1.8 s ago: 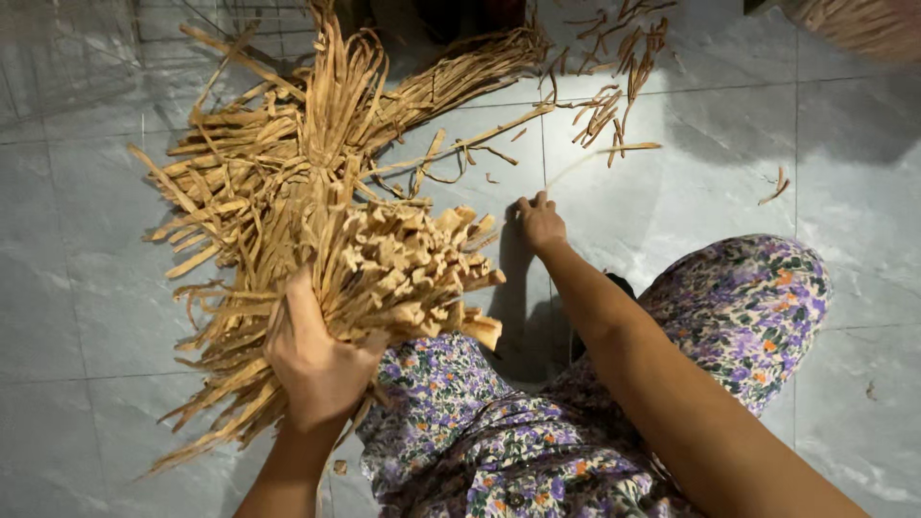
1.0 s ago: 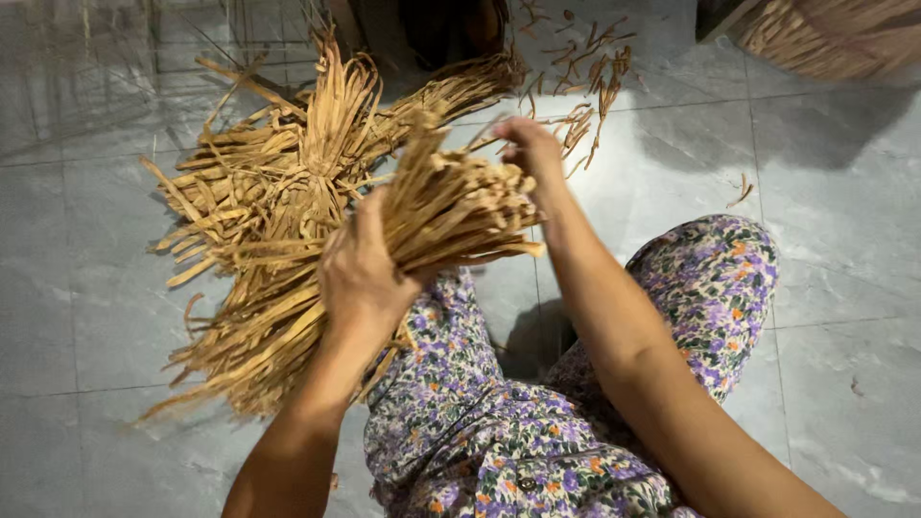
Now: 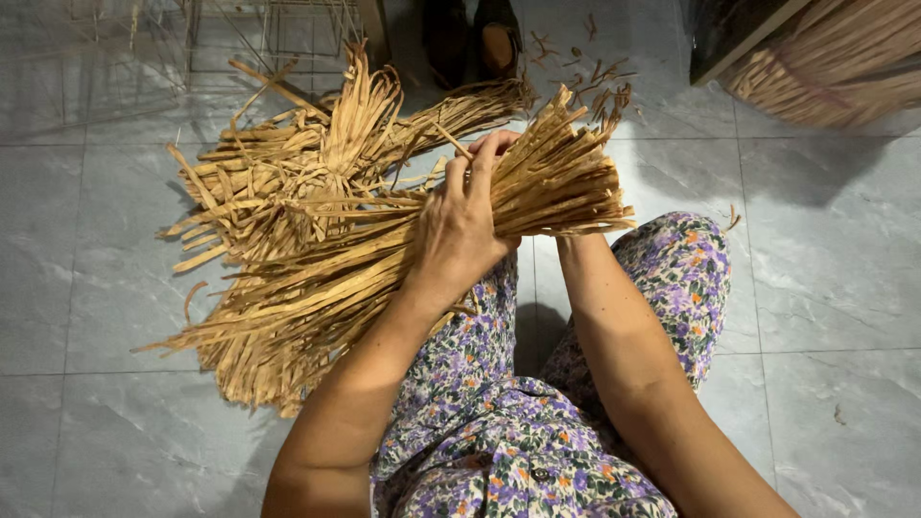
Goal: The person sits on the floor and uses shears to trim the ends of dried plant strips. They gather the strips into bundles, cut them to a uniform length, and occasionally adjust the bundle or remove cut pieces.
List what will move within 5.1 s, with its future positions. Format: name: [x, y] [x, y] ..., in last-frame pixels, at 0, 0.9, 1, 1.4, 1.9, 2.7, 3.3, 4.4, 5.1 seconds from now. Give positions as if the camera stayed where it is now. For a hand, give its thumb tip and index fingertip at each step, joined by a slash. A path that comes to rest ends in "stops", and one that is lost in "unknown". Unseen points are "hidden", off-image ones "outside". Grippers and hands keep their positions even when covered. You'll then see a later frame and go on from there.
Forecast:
trimmed bundle of dried plant strips: [396, 242] [391, 246] [392, 245] [387, 244] [392, 250] [368, 226] [341, 210] [348, 215] [348, 212]
single dried plant strip: [458, 145] [520, 274] [524, 269] [512, 220] [499, 168] [508, 189] [541, 185] [537, 201] [538, 210]
left hand: [506, 231]/[488, 129] [500, 236]/[483, 135] [499, 233]/[493, 142] [517, 267]/[501, 183] [525, 196]/[526, 185] [523, 190]/[526, 169] [537, 232]/[517, 173] [528, 218]/[530, 215] [527, 213]/[526, 213]
right hand: [538, 131]/[533, 128] [542, 314]/[529, 294] [545, 285]/[538, 272] [515, 173]/[511, 160] [479, 153]/[485, 129] [518, 214]/[511, 195] [533, 211]/[529, 196] [552, 189]/[559, 178] [565, 218]/[579, 212]

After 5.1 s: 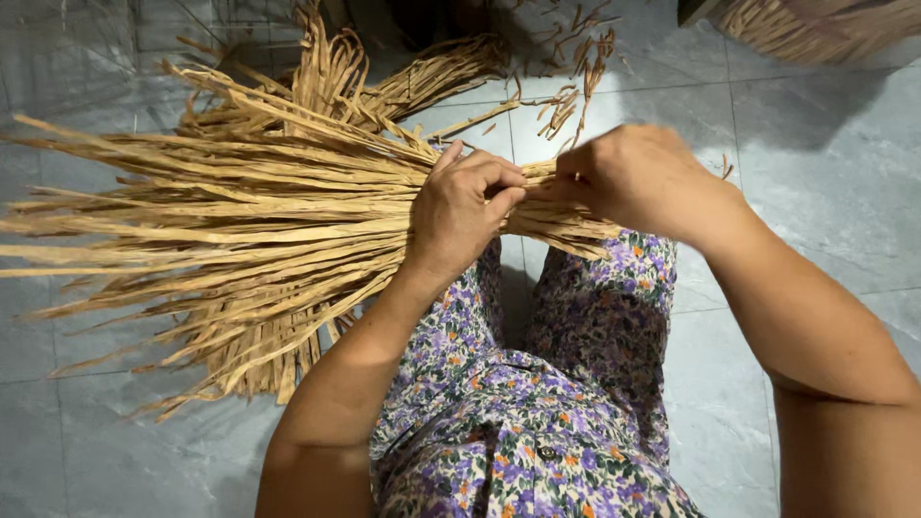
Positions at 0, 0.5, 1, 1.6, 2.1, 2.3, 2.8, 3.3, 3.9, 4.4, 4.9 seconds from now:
trimmed bundle of dried plant strips: [324, 206] [323, 205] [326, 206] [322, 202] [320, 204] [325, 200] [327, 200] [321, 200] [318, 197] [337, 202] [407, 129]
single dried plant strip: [530, 186] [529, 172] [523, 177] [517, 186] [513, 179] [516, 185] [515, 185] [515, 189] [509, 194] [448, 152] hidden
left hand: [518, 190]/[517, 190] [513, 190]/[514, 184] [518, 195]/[515, 185] [522, 210]/[516, 194] [511, 184]/[499, 166] [513, 181]/[502, 171] [491, 191]/[500, 186] [512, 206]/[502, 188] [505, 196]/[493, 164] [445, 209]/[435, 121] unknown
right hand: [560, 192]/[574, 184] [555, 161]/[568, 157] [535, 169]/[540, 150] [526, 187]/[533, 179] [534, 180]/[547, 168] [528, 205]/[538, 196] [513, 204]/[531, 194] [519, 191]/[519, 196] [561, 187]/[560, 176] [709, 134]/[704, 130] [486, 147]/[532, 28]

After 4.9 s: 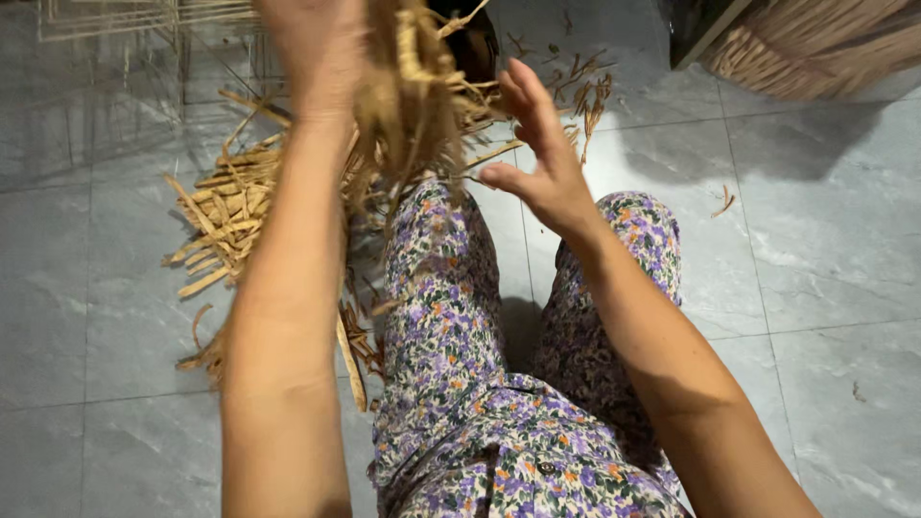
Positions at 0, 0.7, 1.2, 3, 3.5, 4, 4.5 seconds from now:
trimmed bundle of dried plant strips: [411, 158] [509, 55] [527, 9] hidden outside outside [744, 36]
right hand: [482, 173]/[522, 68] [510, 147]/[523, 92] [487, 154]/[510, 110] unknown

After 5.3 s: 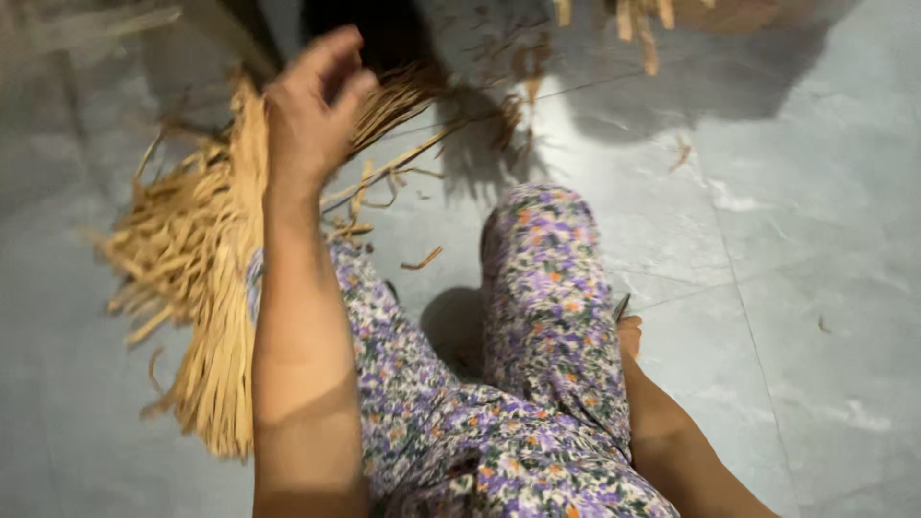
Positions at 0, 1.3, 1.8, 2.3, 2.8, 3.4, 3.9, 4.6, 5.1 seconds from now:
long tied bundle of dried plant strips: [233, 273] [264, 304] [193, 205] [174, 131] [459, 117] [417, 104] [354, 78] [325, 118] [360, 116]
black metal shears: [620, 309] hidden hidden [675, 139] [523, 136] [491, 133] [545, 106] [484, 111] [481, 113]
left hand: [368, 87]/[351, 47] [302, 256]/[267, 234] [202, 135]/[165, 104] [113, 36]/[133, 1] [438, 81]/[446, 62] [451, 101]/[431, 72] [369, 66]/[380, 47] [298, 59]/[325, 46] [345, 72]/[360, 73]
right hand: [593, 314]/[607, 302] [611, 314]/[615, 312] [603, 290]/[605, 292] [669, 151]/[656, 111] [489, 116]/[484, 92] [484, 140]/[463, 111] [540, 104]/[530, 99] [486, 158]/[467, 80] [450, 148]/[461, 111]

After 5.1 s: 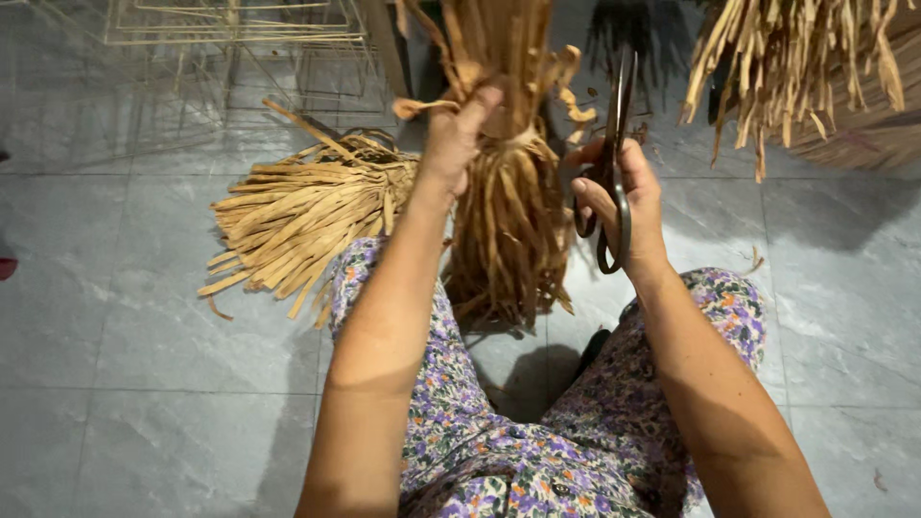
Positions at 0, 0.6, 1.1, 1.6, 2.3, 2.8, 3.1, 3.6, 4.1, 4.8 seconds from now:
long tied bundle of dried plant strips: [504, 137] [601, 168] [607, 170] [603, 172] [599, 157] [604, 176] [594, 177] [569, 186] [575, 188] [559, 195]
black metal shears: [612, 158] [663, 172] [663, 181] [664, 178] [638, 191] [635, 222] [650, 207] [629, 207] [636, 204] [623, 211]
left hand: [497, 100]/[502, 104] [603, 192]/[589, 144] [595, 196]/[593, 164] [576, 195]/[577, 164] [559, 176]/[576, 186] [560, 155]/[575, 153] [560, 170]/[547, 145] [547, 189]/[529, 171] [532, 130]/[553, 143] [563, 188]/[556, 154]
right hand: [576, 181]/[593, 153] [626, 171]/[647, 159] [625, 181]/[648, 166] [628, 180]/[650, 168] [589, 177]/[636, 116] [605, 172]/[612, 141] [635, 153]/[609, 144] [607, 145]/[592, 131] [608, 152]/[590, 149] [577, 178]/[583, 166]

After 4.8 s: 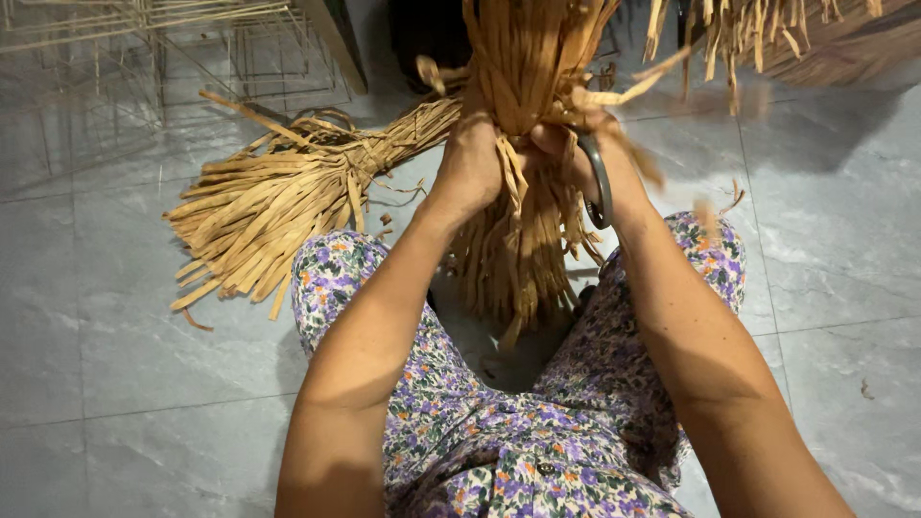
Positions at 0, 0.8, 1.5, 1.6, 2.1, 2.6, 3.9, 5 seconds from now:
long tied bundle of dried plant strips: [522, 151] [519, 142] [482, 138] [485, 138] [494, 144] [503, 149] stops
black metal shears: [590, 158] [597, 123] [611, 127] [638, 128] [542, 134] [558, 146] [546, 151] [548, 145]
left hand: [526, 144]/[514, 107] [510, 112]/[531, 107] [508, 74]/[485, 73] [508, 75]/[486, 71] [513, 83]/[489, 72] [501, 141]/[495, 139] [493, 106]/[473, 137] [514, 102]/[491, 147]
right hand: [538, 130]/[543, 116] [551, 109]/[557, 89] [566, 147]/[589, 111] [587, 139]/[613, 108] [508, 154]/[526, 121] [527, 140]/[536, 111] [520, 145]/[530, 111] [519, 141]/[533, 103]

